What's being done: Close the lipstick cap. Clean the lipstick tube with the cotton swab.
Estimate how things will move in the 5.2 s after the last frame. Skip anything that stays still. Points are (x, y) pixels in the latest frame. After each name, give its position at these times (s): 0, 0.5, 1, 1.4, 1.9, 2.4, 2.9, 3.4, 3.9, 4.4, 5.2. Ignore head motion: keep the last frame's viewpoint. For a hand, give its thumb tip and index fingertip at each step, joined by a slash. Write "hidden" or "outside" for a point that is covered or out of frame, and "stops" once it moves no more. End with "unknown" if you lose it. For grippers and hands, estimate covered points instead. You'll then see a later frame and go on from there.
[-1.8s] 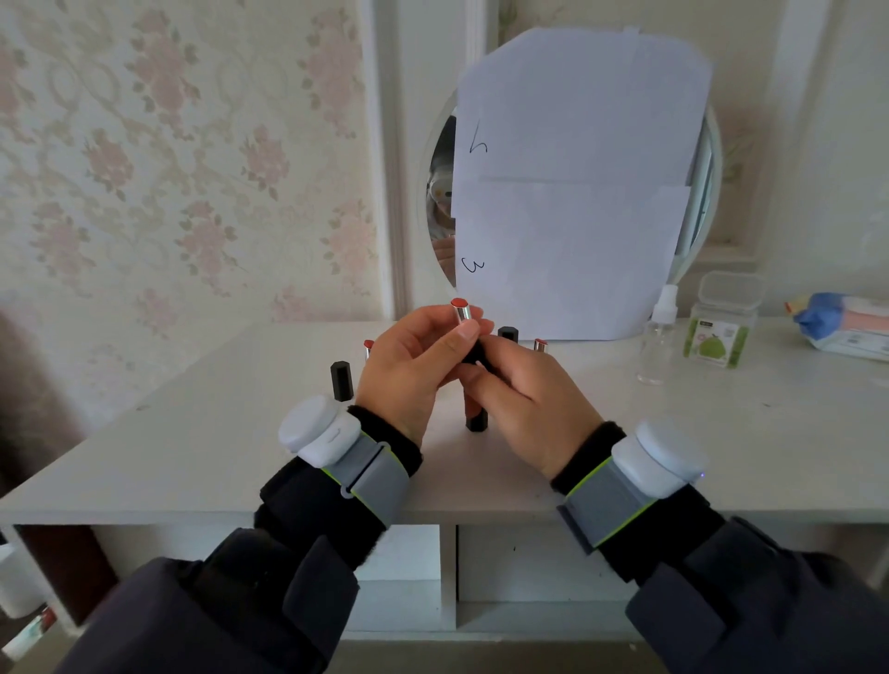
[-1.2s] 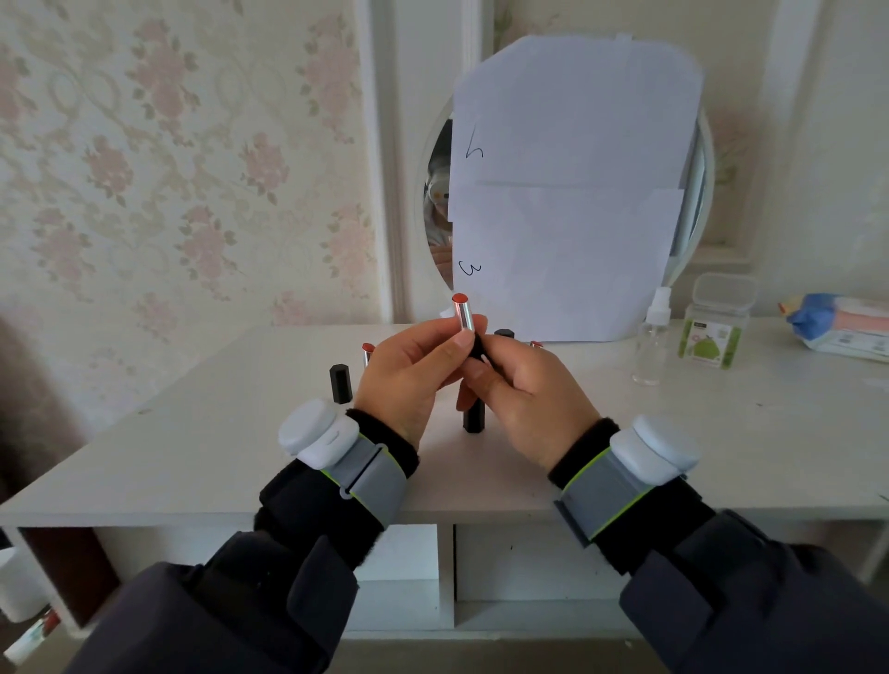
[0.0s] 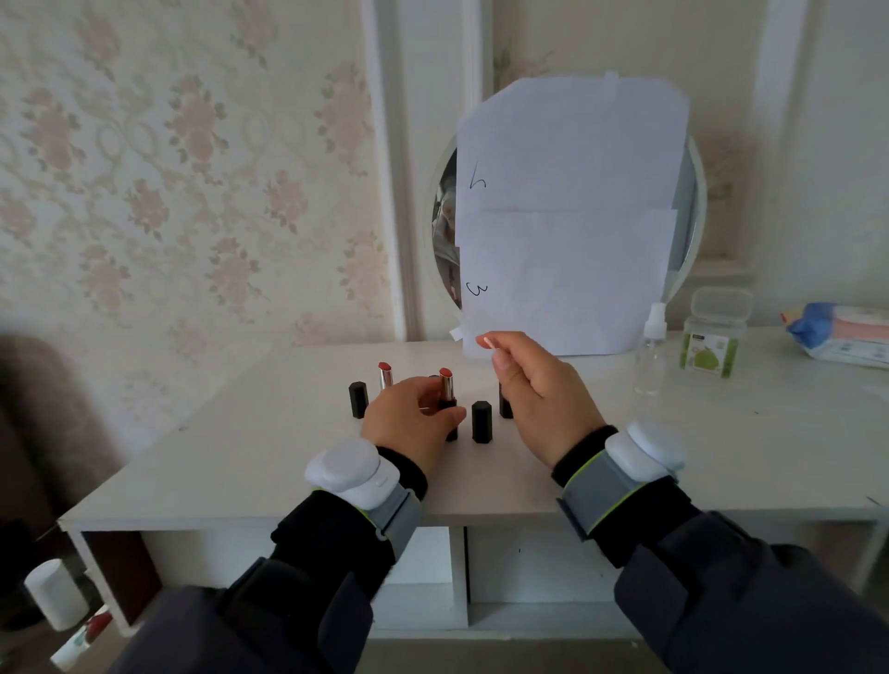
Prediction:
red lipstick with black and silver tube: (449, 403) (443, 373) stops
cotton swab: (492, 345) (487, 348) (469, 370) (478, 380) (478, 372) (479, 365) (482, 366) (475, 373) hidden hidden hidden
small clear spray bottle: (650, 352) (650, 352) (650, 352) (650, 352) (650, 352) (650, 352) (639, 334) (631, 322) hidden hidden hidden
left hand: (460, 404)/(451, 387) (456, 389)/(423, 355) (455, 373)/(449, 331) (463, 384)/(473, 377) (469, 383)/(479, 393) (474, 377)/(477, 385) (476, 380)/(482, 386) (454, 389)/(481, 370) (480, 381)/(513, 376) (487, 386)/(516, 391) (493, 391)/(515, 385)
right hand: (497, 351)/(477, 342) (501, 353)/(475, 339) (500, 371)/(490, 375) (495, 366)/(482, 369) (573, 336)/(601, 313) (610, 344)/(683, 321) (629, 353)/(652, 351) (608, 302)/(615, 336) (494, 365)/(508, 421) (492, 371)/(490, 420) (496, 366)/(513, 415)

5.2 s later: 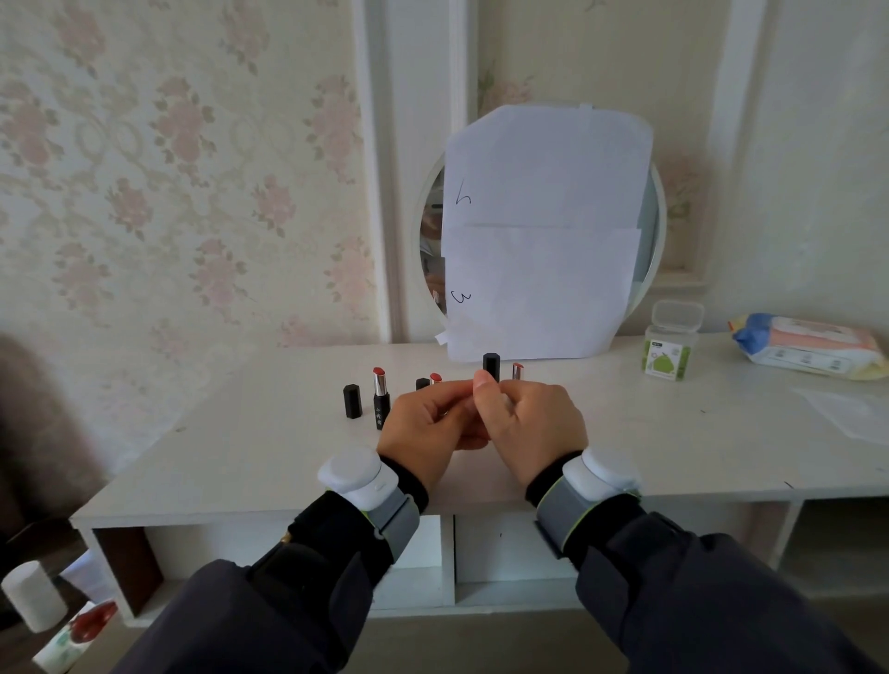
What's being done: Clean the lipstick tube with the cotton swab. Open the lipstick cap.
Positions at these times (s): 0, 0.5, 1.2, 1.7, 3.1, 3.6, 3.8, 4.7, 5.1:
red lipstick with black and silver tube: (436, 379) (436, 379) (436, 379) (436, 379) (436, 379) (436, 379) (437, 405) (435, 390) (444, 394)
cotton swab: hidden hidden (473, 402) (481, 400) (481, 402) (488, 398) (477, 383) (449, 390) (461, 386)
left hand: (481, 395)/(499, 390) (474, 395)/(495, 390) (474, 400)/(477, 409) (478, 400)/(484, 410) (432, 380)/(424, 372) (440, 407)/(424, 381) (446, 409)/(429, 390) (435, 394)/(442, 380) (445, 397)/(452, 384)
right hand: (484, 374)/(497, 415) (484, 371)/(505, 414) (560, 360)/(569, 362) (564, 394)/(580, 371) (491, 374)/(479, 389) (491, 369)/(480, 377) (479, 386)/(466, 376) (463, 394)/(453, 392) (472, 388)/(460, 389)

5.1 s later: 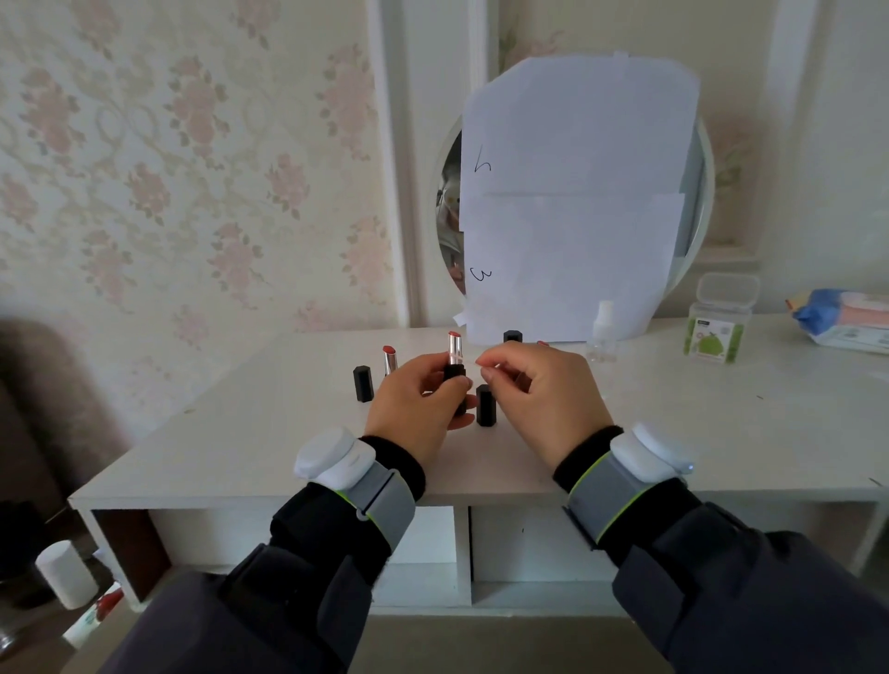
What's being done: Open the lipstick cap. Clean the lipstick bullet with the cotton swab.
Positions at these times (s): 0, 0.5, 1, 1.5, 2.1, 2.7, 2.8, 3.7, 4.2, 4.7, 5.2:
red lipstick with black and silver tube: (456, 370) (454, 383) (455, 397) (457, 397) (451, 387) (453, 390) (454, 394) (452, 394) (453, 394) (447, 392) (443, 392)
left hand: (460, 376)/(467, 361) (466, 378)/(462, 358) (477, 381)/(467, 362) (480, 381)/(466, 362) (467, 381)/(457, 359) (462, 386)/(468, 371) (465, 386)/(469, 371) (464, 378)/(465, 352) (465, 377)/(463, 358) (444, 373)/(461, 359) (459, 368)/(462, 357)
right hand: (490, 367)/(476, 367) (492, 368)/(477, 370) (501, 356)/(488, 356) (502, 355)/(489, 355) (485, 374)/(471, 373) (496, 362)/(482, 363) (494, 363)/(483, 363) (485, 374)/(472, 376) (500, 359)/(489, 360) (490, 367)/(479, 369) (479, 377)/(465, 383)

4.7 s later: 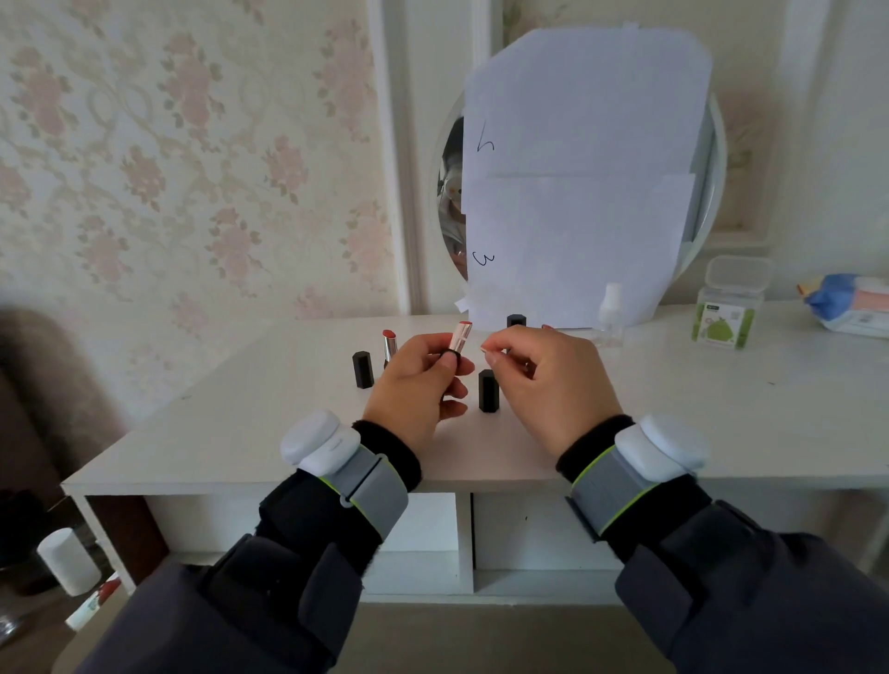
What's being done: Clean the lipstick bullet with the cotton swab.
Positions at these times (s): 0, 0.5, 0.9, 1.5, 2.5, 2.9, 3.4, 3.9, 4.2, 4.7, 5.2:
left hand: (446, 357)/(463, 343) (462, 352)/(464, 341) (459, 348)/(469, 338) (462, 352)/(469, 338) (467, 359)/(469, 338) (472, 360)/(469, 342) (469, 356)/(472, 341) (460, 351)/(458, 341) (453, 343)/(474, 344) (453, 343)/(475, 350) (447, 352)/(443, 348)
right hand: (493, 351)/(482, 353) (481, 361)/(468, 367) (492, 350)/(481, 354) (497, 342)/(489, 347) (488, 351)/(480, 355) (497, 342)/(492, 348) (484, 353)/(475, 356) (481, 357)/(472, 360) (492, 347)/(485, 353) (496, 344)/(490, 353) (520, 331)/(515, 334)

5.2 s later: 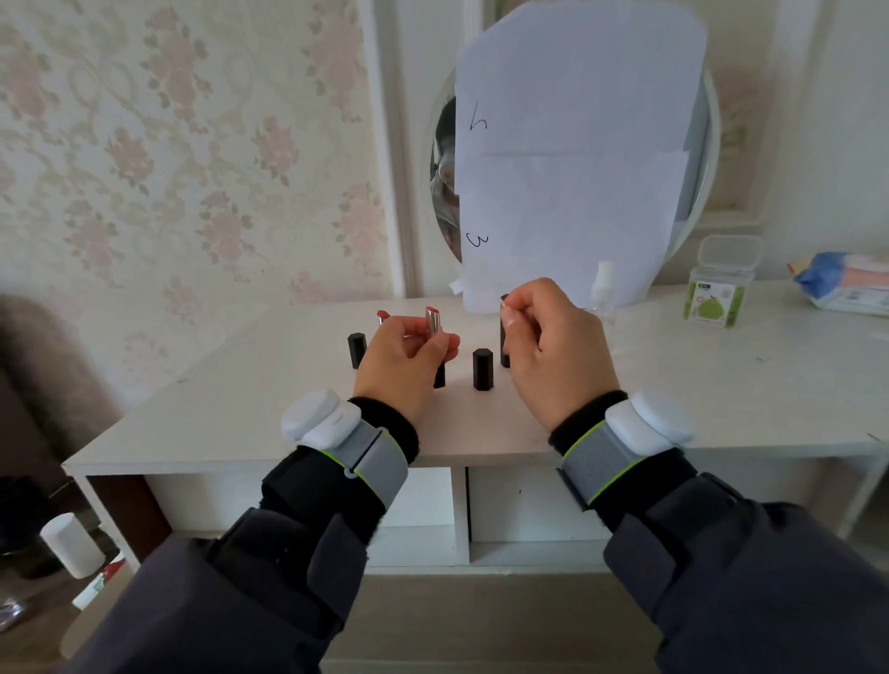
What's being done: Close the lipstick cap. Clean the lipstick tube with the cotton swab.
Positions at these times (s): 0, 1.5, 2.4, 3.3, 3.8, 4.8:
red lipstick with black and silver tube: (436, 346) (445, 362) stops
black lipstick cap: (482, 370) (482, 363) (469, 351) (440, 334) stops
cotton swab: hidden (497, 343) (481, 333) (465, 332) (471, 336) (468, 345)
left hand: (440, 331)/(437, 328) (443, 349)/(415, 309) (474, 350)/(476, 314) (431, 327)/(436, 326) (446, 336)/(443, 323) (436, 336)/(439, 321)
right hand: (513, 310)/(508, 313) (474, 352)/(480, 346) (461, 331)/(463, 325) (470, 331)/(473, 338) (477, 331)/(479, 336) (471, 341)/(473, 346)

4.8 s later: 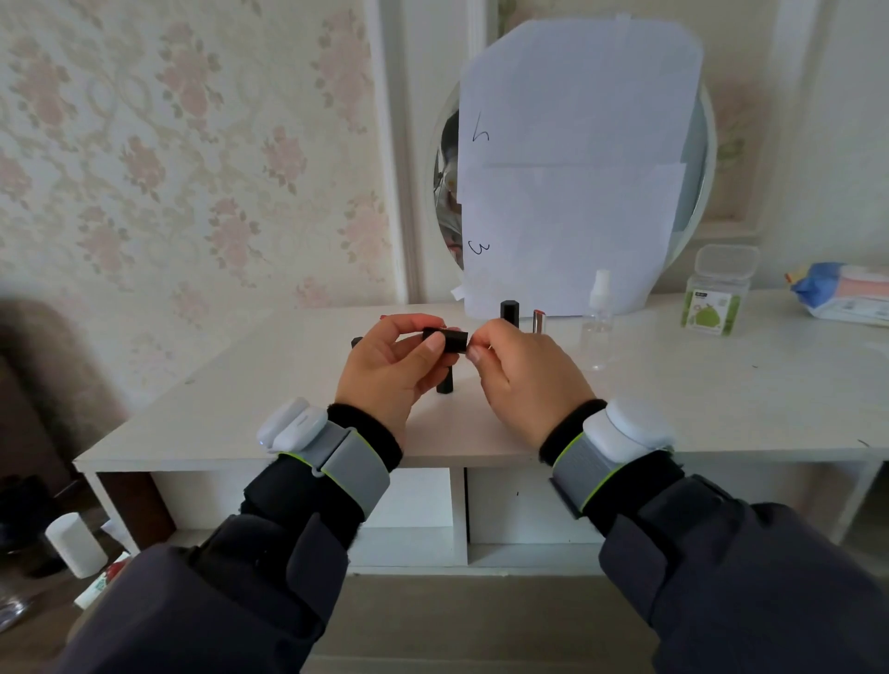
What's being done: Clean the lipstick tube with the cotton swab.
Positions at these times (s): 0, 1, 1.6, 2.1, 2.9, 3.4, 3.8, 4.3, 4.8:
black lipstick cap: (446, 341) (441, 332) (441, 334) (441, 338) (431, 337) (440, 345) (440, 336) (432, 329) (389, 337)
left hand: (437, 340)/(440, 326) (433, 341)/(432, 312) (430, 335)/(430, 316) (428, 331)/(430, 317) (413, 314)/(422, 322) (425, 304)/(428, 345) (428, 327)/(433, 324) (417, 322)/(416, 316) (363, 316)/(373, 308)

